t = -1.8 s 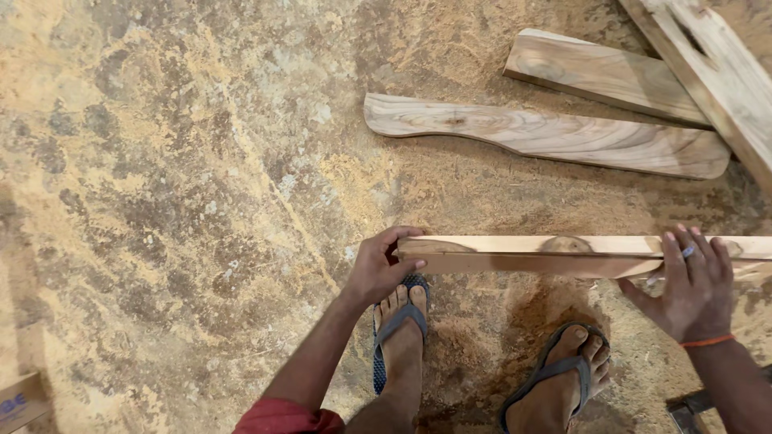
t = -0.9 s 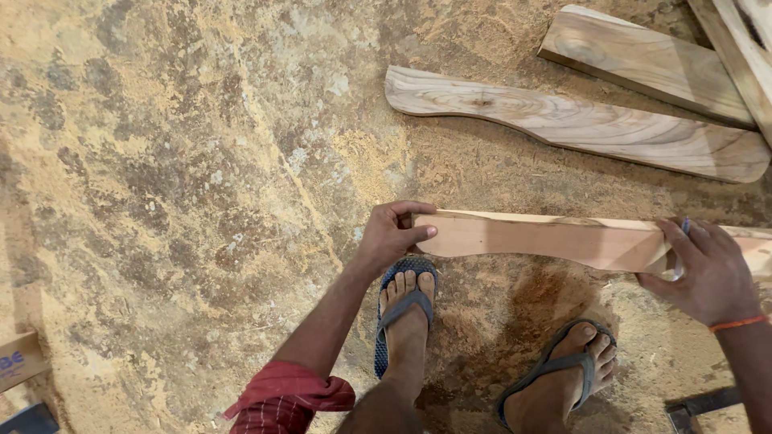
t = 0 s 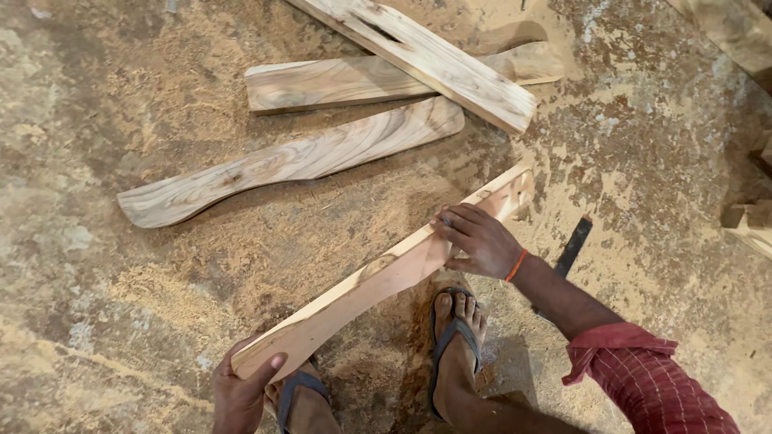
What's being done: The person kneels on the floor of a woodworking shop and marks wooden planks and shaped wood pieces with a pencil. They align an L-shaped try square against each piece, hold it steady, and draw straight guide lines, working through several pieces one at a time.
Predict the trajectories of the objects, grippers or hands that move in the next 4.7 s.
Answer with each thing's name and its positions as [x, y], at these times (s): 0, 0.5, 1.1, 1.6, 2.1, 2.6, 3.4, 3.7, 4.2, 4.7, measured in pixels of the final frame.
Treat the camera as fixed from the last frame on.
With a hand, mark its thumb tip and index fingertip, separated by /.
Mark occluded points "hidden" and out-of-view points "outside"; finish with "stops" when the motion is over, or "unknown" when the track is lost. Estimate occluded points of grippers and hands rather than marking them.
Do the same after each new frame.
thin curved plywood template: [350, 304] [357, 305] [379, 292] [367, 283] [365, 273] [380, 252] [379, 253] [379, 249] [388, 243] [397, 244]
shaped plank with dark grain and pale edges: [388, 258] [395, 257] [397, 258] [370, 261] [364, 254] [376, 236] [373, 235] [373, 231] [380, 227] [389, 226]
light purple pencil: hidden hidden [499, 217] [495, 222] [497, 227] [504, 210] [503, 209] [503, 208] [507, 201] [514, 198]
left hand: [279, 358]/[268, 338] [284, 358]/[276, 344] [288, 357]/[280, 342] [263, 336]/[256, 328] [257, 316]/[246, 305] [261, 300]/[226, 260] [266, 342]/[238, 272] [267, 337]/[243, 271] [235, 322]/[246, 264] [230, 321]/[253, 271]
right hand: [449, 266]/[435, 220] [457, 268]/[438, 216] [493, 239]/[477, 198] [488, 249]/[474, 202] [482, 252]/[471, 205] [491, 237]/[480, 189] [489, 238]/[474, 189] [485, 233]/[470, 184] [481, 223]/[473, 180] [496, 225]/[486, 173]

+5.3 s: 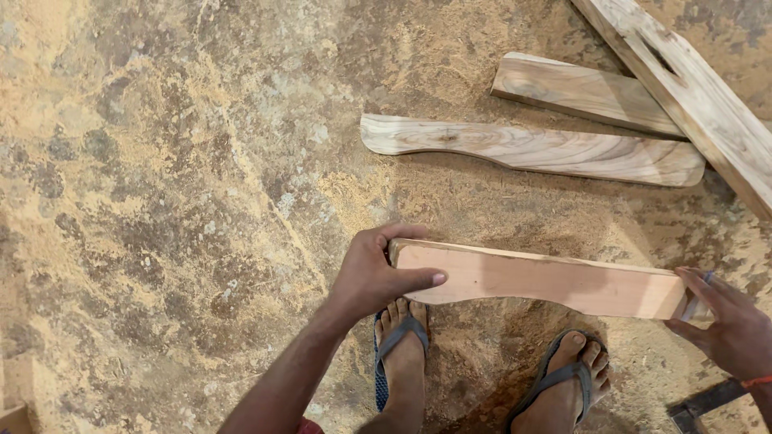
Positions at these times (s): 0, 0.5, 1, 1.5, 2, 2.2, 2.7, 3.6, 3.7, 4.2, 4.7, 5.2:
thin curved plywood template: [539, 280] [539, 299] [541, 322] [541, 324] [539, 326] [537, 325] [538, 324] [543, 333] [505, 339] [638, 316] stops
shaped plank with dark grain and pale edges: [549, 258] [555, 275] [570, 300] [569, 303] [570, 303] [568, 303] [569, 300] [562, 311] [591, 308] [599, 306] stops
light purple pencil: [696, 299] [700, 304] [715, 323] [697, 328] [719, 323] [719, 323] [720, 320] [636, 332] [589, 328] [552, 333] [545, 335] [544, 334]
left hand: [438, 279]/[426, 239] [431, 299]/[427, 272] [434, 331]/[437, 290] [434, 338]/[436, 293] [429, 342]/[432, 293] [428, 341]/[430, 293] [431, 334]/[433, 291] [444, 358]/[447, 310] [444, 358]/[451, 310] [443, 360]/[454, 311] stops
right hand: [658, 316]/[676, 258] [660, 321]/[680, 270] [653, 326]/[693, 305] [655, 328]/[693, 305] [658, 328]/[695, 309] [656, 328]/[694, 304] [658, 327]/[693, 304] [592, 342]/[564, 330] [544, 342]/[527, 328] [504, 349]/[491, 337] [500, 353]/[488, 338] [497, 349]/[486, 338]

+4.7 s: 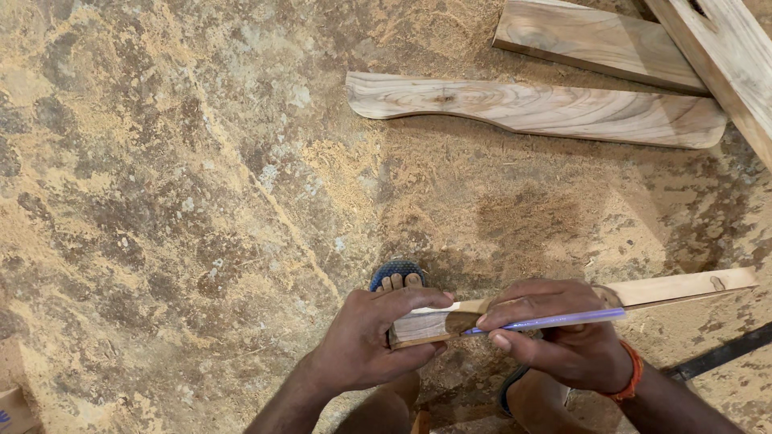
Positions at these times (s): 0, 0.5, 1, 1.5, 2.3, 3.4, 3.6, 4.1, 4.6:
thin curved plywood template: [645, 306] [645, 307] [641, 308] [638, 309] [638, 309] [547, 282] [583, 312] [634, 402] outside
shaped plank with dark grain and pale edges: [606, 294] [605, 295] [604, 294] [603, 294] [604, 296] [551, 256] [560, 263] [552, 232] [546, 246]
light purple pencil: [546, 322] [545, 321] [541, 321] [537, 318] [535, 322] [562, 294] [609, 319] [674, 391] outside
left hand: [438, 353]/[450, 300] [441, 354]/[450, 301] [442, 356]/[450, 302] [438, 352]/[447, 303] [437, 353]/[446, 302] [426, 295]/[422, 247] [423, 271]/[417, 235] [414, 226]/[394, 175] [452, 343]/[456, 288]
right hand: [498, 340]/[486, 325] [495, 337]/[483, 324] [493, 340]/[480, 325] [488, 333]/[477, 320] [491, 339]/[477, 326] [536, 295]/[551, 265] [575, 331]/[599, 294] [620, 400]/[653, 375] outside

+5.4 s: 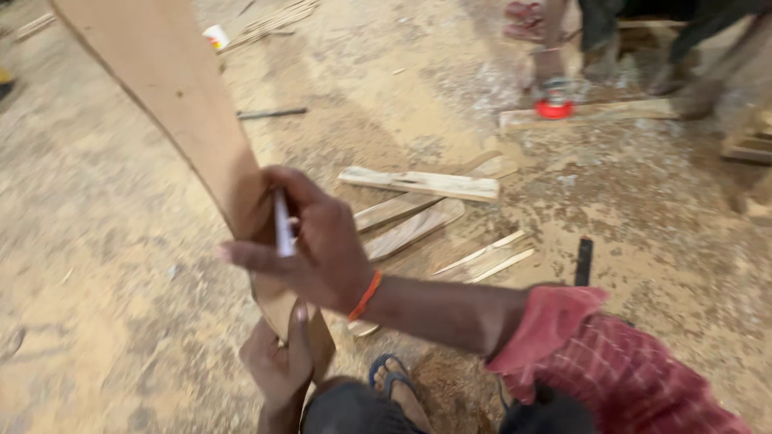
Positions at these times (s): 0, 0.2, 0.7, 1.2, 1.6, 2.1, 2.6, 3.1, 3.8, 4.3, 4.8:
thin curved plywood template: [199, 133] [190, 178] [272, 401] [285, 394] [286, 382] stops
shaped plank with dark grain and pale edges: [458, 271] [458, 271] [458, 271] [458, 271] [443, 276] [451, 277] [474, 278] [472, 278] [472, 279] [476, 281] [479, 282]
dark metal try square: [584, 268] [584, 268] [584, 268] [585, 270] [603, 264] [587, 261] [509, 257] [436, 298] [377, 310] [387, 301] [377, 296]
light purple pencil: [283, 224] [365, 214] [583, 273] [594, 291] [602, 280] [587, 242] [528, 269] [458, 297] [426, 293] [425, 297] [426, 301]
left hand: [299, 310]/[295, 301] [248, 330]/[246, 324] [305, 420]/outside [303, 397]/[271, 410] [379, 328]/[355, 305] [383, 335]/[365, 316] [400, 323]/[387, 314] [395, 320]/[380, 307] [392, 352]/[379, 327] [397, 335]/[389, 318] [378, 327]/[379, 316]
right hand: [223, 256]/[246, 188] [313, 221]/[311, 204] [551, 266]/[564, 261] [558, 278]/[585, 282] [577, 271]/[595, 270] [584, 247]/[589, 243] [513, 284]/[499, 280] [441, 309]/[438, 315] [416, 307]/[411, 290] [416, 314]/[408, 294] [419, 316]/[410, 297]

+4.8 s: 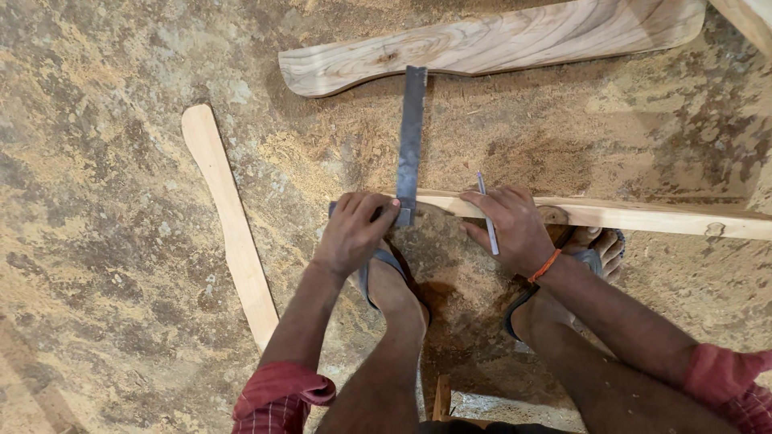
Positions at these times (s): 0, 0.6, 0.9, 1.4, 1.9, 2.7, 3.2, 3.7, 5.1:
shaped plank with dark grain and pale edges: [581, 213] [583, 213] [584, 214] [582, 214] [583, 213] [583, 213] [590, 207] [598, 207] [600, 207]
dark metal try square: [409, 163] [417, 163] [415, 166] [410, 169] [409, 169] [410, 166] [420, 157] stops
light purple pencil: [487, 213] [480, 210] [481, 211] [479, 212] [479, 213] [482, 211] [507, 208] [487, 215] [474, 216]
left hand: [394, 212]/[402, 199] [392, 219]/[402, 205] [392, 223]/[402, 208] [399, 220]/[403, 212] [392, 225]/[399, 214] [396, 226]/[402, 212] [403, 222]/[402, 213] stops
right hand: [464, 227]/[464, 193] [456, 224]/[457, 194] [457, 223]/[457, 195] [454, 224]/[455, 196] [456, 224]/[456, 196] [459, 223]/[460, 198] [493, 204]/[483, 173] [459, 214]/[458, 208] [445, 214]/[444, 210]

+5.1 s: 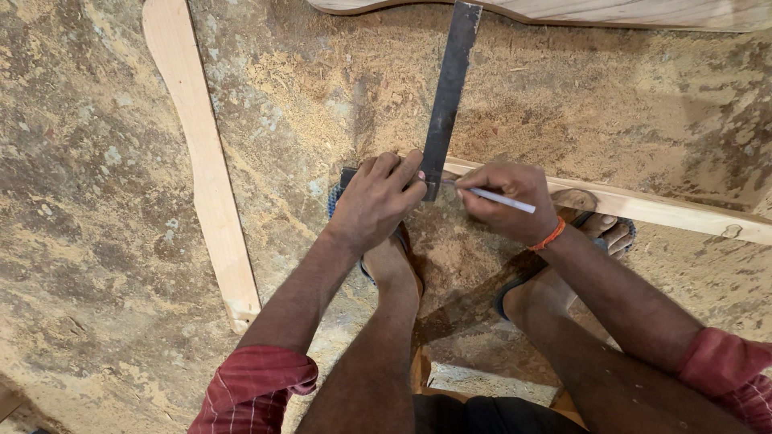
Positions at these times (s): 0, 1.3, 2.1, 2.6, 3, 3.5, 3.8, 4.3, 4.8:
shaped plank with dark grain and pale edges: [601, 201] [602, 206] [602, 204] [619, 207] [606, 208] [585, 208] [579, 210] [582, 206] [576, 210]
dark metal try square: [443, 121] [458, 122] [459, 124] [355, 134] [304, 159] [322, 153] [334, 160] [519, 123] [519, 123]
light purple pencil: [490, 195] [491, 197] [526, 168] [563, 200] [574, 204] [574, 211] [567, 213] stops
left hand: [413, 190]/[412, 183] [418, 188]/[417, 182] [416, 189]/[417, 184] [365, 200]/[359, 190] [320, 210]/[306, 197] [311, 197]/[297, 178] [312, 196]/[296, 176] [372, 47]/outside [337, 30]/outside
right hand: [459, 189]/[458, 184] [460, 189]/[456, 183] [488, 150]/[483, 146] [521, 206]/[543, 174] [533, 214]/[560, 180] [544, 218]/[563, 192] stops

